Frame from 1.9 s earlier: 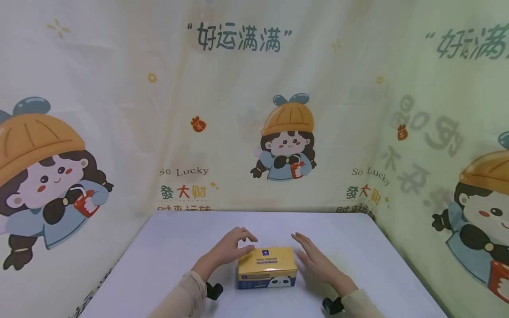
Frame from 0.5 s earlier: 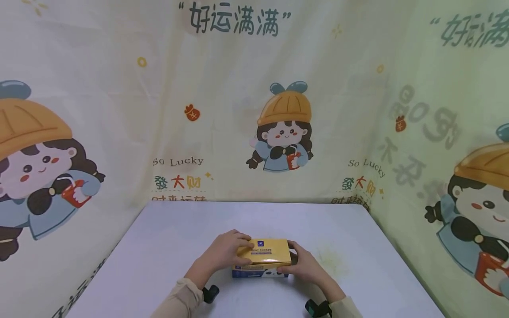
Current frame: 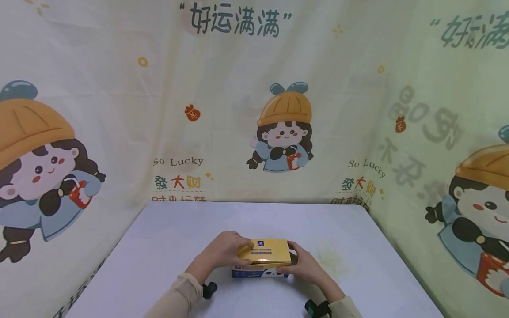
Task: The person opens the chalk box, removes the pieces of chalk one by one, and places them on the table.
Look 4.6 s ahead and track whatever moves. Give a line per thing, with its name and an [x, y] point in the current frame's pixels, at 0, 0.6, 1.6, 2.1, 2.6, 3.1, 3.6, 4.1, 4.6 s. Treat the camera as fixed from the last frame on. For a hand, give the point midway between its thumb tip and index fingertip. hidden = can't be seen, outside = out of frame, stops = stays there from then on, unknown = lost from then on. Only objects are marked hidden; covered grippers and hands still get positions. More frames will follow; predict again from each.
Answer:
left hand: [252, 259] [250, 254] [243, 234] [251, 239] [249, 234] [235, 228] [229, 231] [247, 243] [254, 248]
right hand: [279, 258] [279, 258] [279, 259] [279, 257] [284, 242] [300, 236] [295, 244] [282, 251] [283, 254]

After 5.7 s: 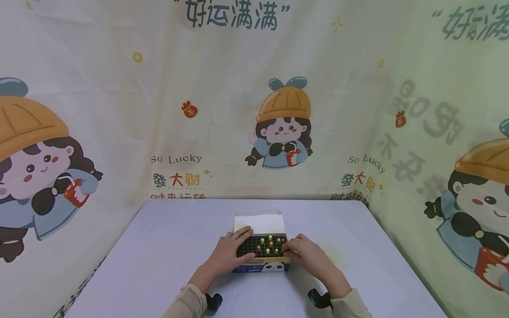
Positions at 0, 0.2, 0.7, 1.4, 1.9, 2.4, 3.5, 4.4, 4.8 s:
yellow chalk stick: hidden hidden hidden [286, 245] [286, 247] [287, 238] [303, 236] [321, 242] [332, 242]
right hand: [284, 259] [284, 257] [284, 253] [284, 250] [285, 253] [287, 242] [303, 236] [323, 245] [336, 245]

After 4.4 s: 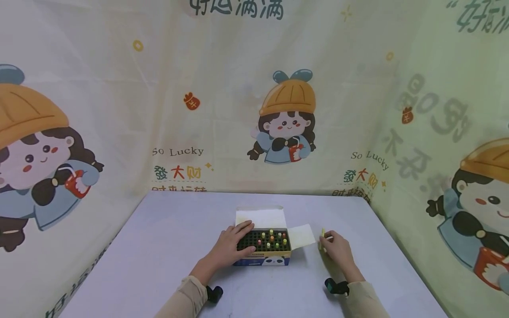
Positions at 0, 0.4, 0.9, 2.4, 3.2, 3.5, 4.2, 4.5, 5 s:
yellow chalk stick: [322, 238] [334, 238] [345, 239] hidden [346, 239] stops
right hand: [324, 241] [337, 242] [349, 243] [320, 213] [274, 252] [275, 248] stops

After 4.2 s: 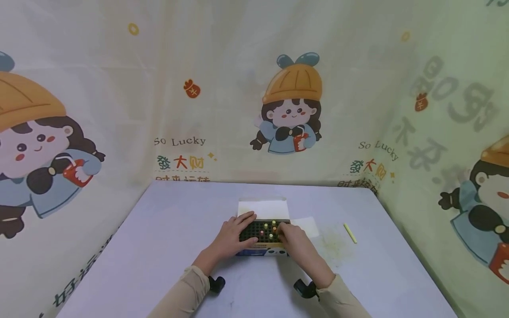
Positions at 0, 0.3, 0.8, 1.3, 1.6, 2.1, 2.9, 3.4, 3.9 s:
lime green chalk stick: hidden hidden hidden hidden [278, 233] [280, 230] [289, 224] [295, 221] [302, 219]
right hand: [277, 240] [277, 239] [276, 238] [278, 234] [277, 236] [278, 234] [289, 218] [297, 216] [303, 218]

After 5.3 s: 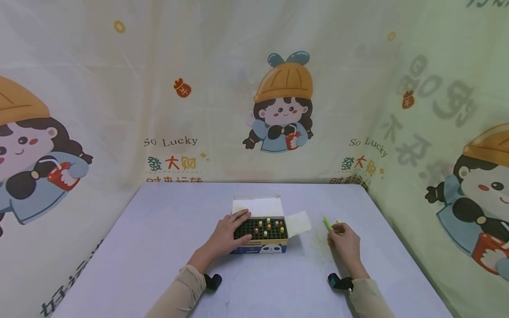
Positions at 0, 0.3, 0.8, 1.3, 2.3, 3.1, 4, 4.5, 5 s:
lime green chalk stick: [328, 225] [335, 227] [340, 227] [339, 227] hidden [339, 229] stops
right hand: [332, 232] [339, 232] [346, 235] [345, 235] [317, 208] [279, 227] [263, 236] [263, 236] [266, 229]

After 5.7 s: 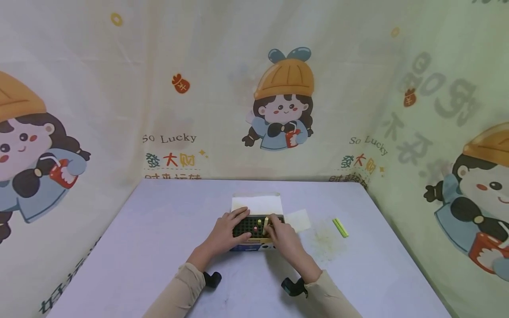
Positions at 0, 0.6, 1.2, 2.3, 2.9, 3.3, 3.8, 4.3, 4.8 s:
pale yellow chalk stick: [266, 225] [269, 222] [270, 217] [308, 214] [321, 228] [326, 227] [336, 229] stops
right hand: [266, 229] [268, 225] [268, 225] [310, 222] [324, 232] [333, 235] [345, 240] [347, 239] [350, 237]

